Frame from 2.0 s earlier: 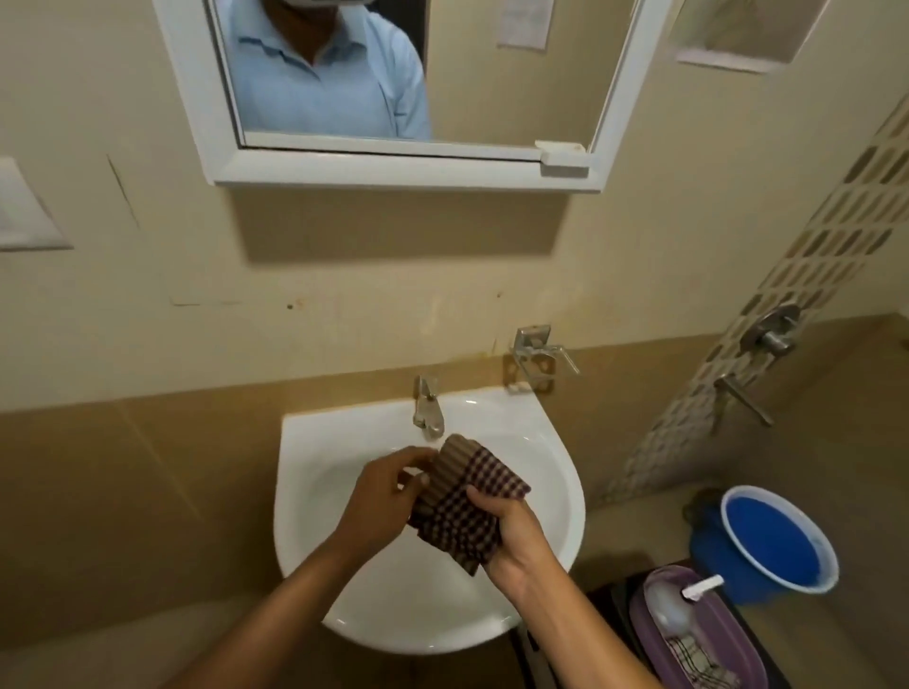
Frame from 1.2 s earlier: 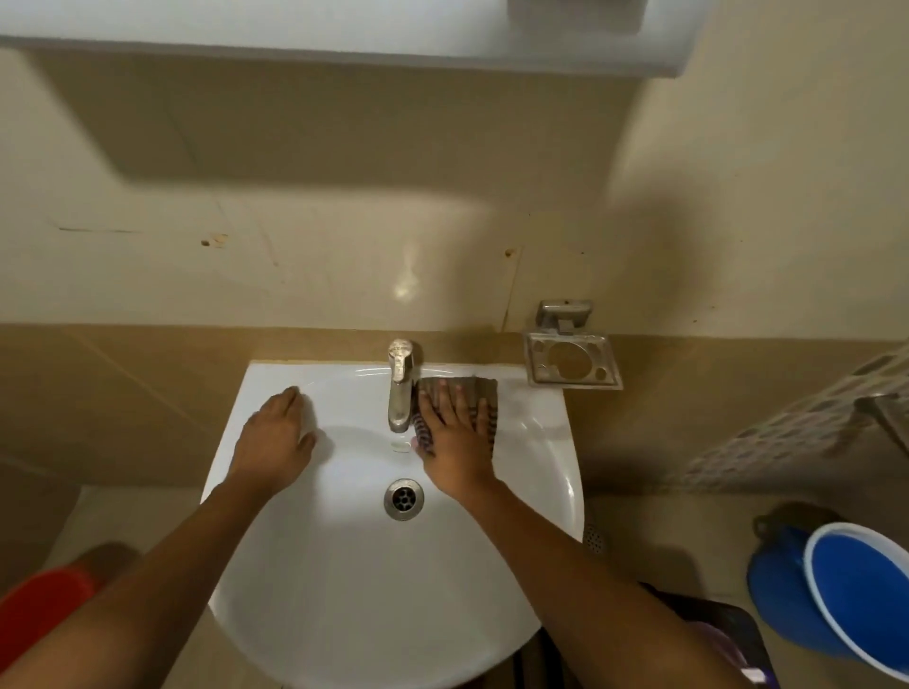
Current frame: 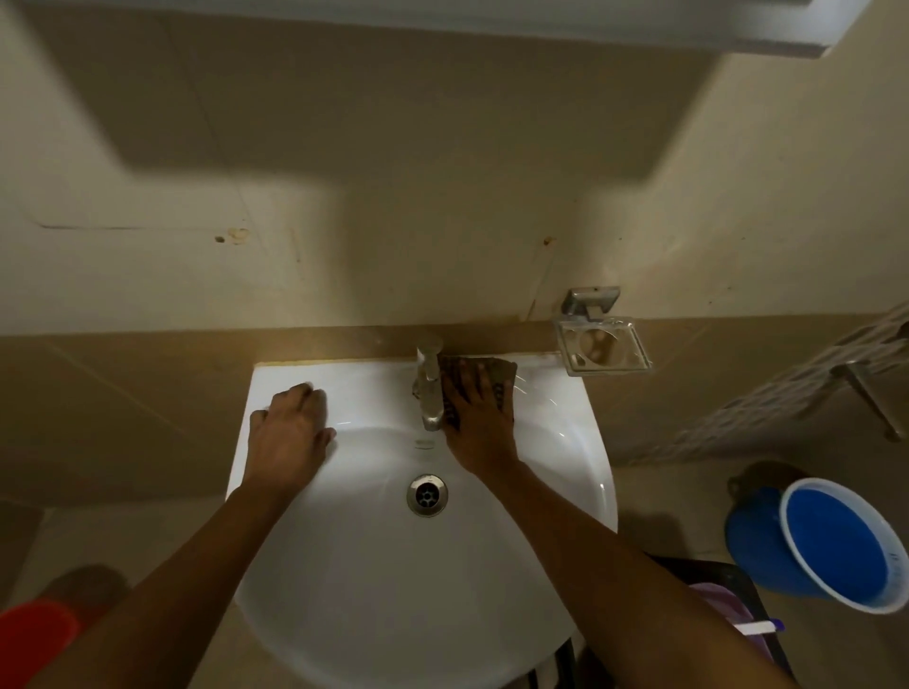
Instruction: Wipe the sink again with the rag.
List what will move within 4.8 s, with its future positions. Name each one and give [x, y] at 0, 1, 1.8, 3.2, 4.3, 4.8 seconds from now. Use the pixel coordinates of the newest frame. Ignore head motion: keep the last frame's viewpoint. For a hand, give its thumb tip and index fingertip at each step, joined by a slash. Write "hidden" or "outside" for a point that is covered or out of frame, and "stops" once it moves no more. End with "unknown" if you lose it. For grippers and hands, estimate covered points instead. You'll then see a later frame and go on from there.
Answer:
brown checkered rag: [477, 386] [369, 389] [250, 474] [393, 663] [546, 433] [553, 444]
left hand: [323, 444]/[314, 411] [267, 448]/[263, 420] [184, 513]/[213, 509] [271, 646]/[275, 612] [271, 605]/[262, 559] [275, 588]/[253, 532]
right hand: [444, 415]/[448, 378] [330, 413]/[351, 374] [219, 514]/[205, 475] outside/[378, 650] [555, 486]/[522, 434] [558, 487]/[535, 460]

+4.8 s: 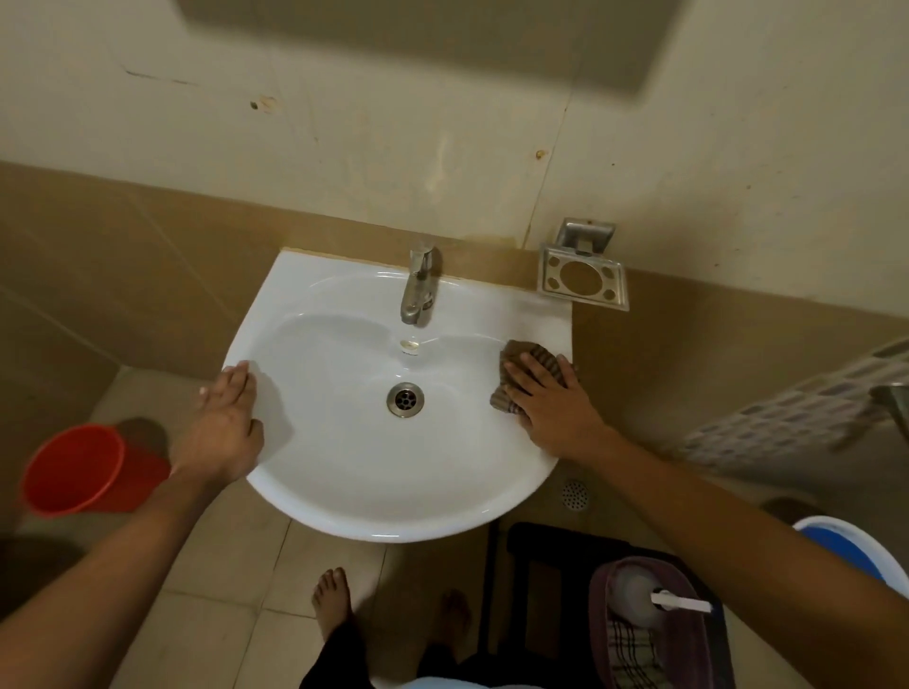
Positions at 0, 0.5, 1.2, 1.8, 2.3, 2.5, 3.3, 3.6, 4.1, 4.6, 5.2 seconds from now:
brown checkered rag: [524, 374] [408, 468] [323, 382] [453, 404] [470, 417] [491, 408] [377, 351] [313, 344] [396, 388] [341, 429] [324, 424]
left hand: [253, 419]/[246, 374] [251, 408]/[250, 352] [247, 402]/[251, 346] [250, 401]/[254, 351] [266, 378]/[266, 330] [264, 371]/[264, 326] [260, 362]/[264, 319] [261, 350]/[265, 319] [263, 351]/[261, 318] [264, 352]/[259, 319] [313, 361]/[330, 361]
right hand: [517, 411]/[505, 385] [380, 485]/[385, 458] [294, 398]/[312, 367] [448, 439]/[434, 411] [468, 438]/[462, 413] [505, 399]/[510, 395] [389, 344]/[400, 356] [318, 329]/[346, 336] [390, 410]/[393, 390] [338, 443]/[348, 425] [350, 393]/[326, 395]

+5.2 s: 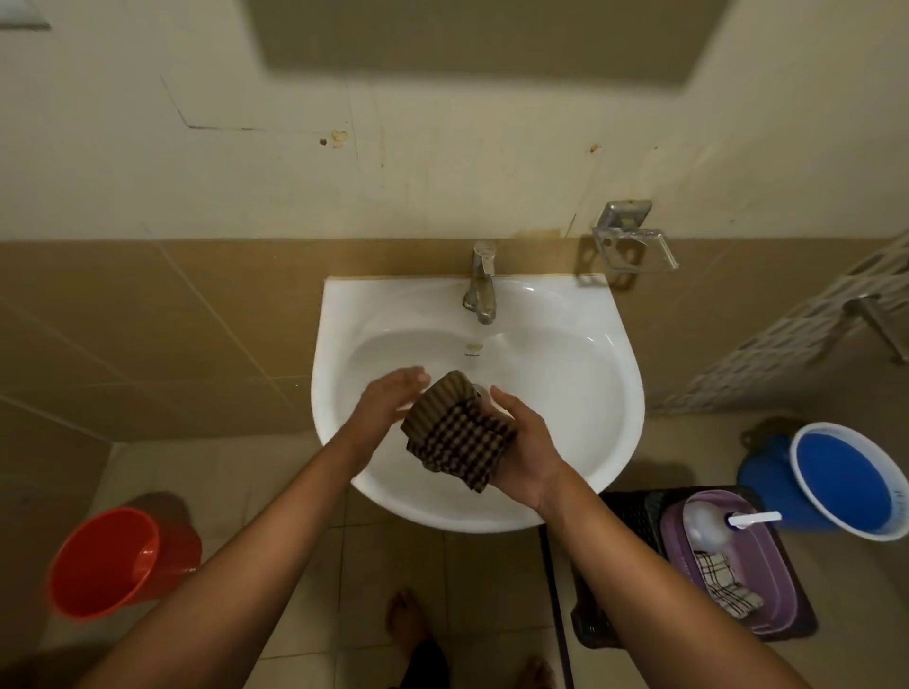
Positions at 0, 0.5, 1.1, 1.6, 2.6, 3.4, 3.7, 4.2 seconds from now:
brown checkered rag: [456, 430] [602, 469] [721, 488] [794, 469] outside [759, 576] [732, 572] [733, 567]
left hand: [430, 374]/[433, 373] [611, 428]/[599, 426] [733, 487]/[710, 468] [772, 467]/[785, 446] outside/[889, 576] [738, 572]/[738, 572] [715, 573]/[710, 575] [718, 573]/[706, 571]
right hand: [479, 394]/[444, 404] [611, 465]/[594, 436] [743, 485]/[725, 460] [812, 492]/[819, 458] outside [786, 582]/[782, 573] [753, 575]/[762, 583] [749, 576]/[759, 580]

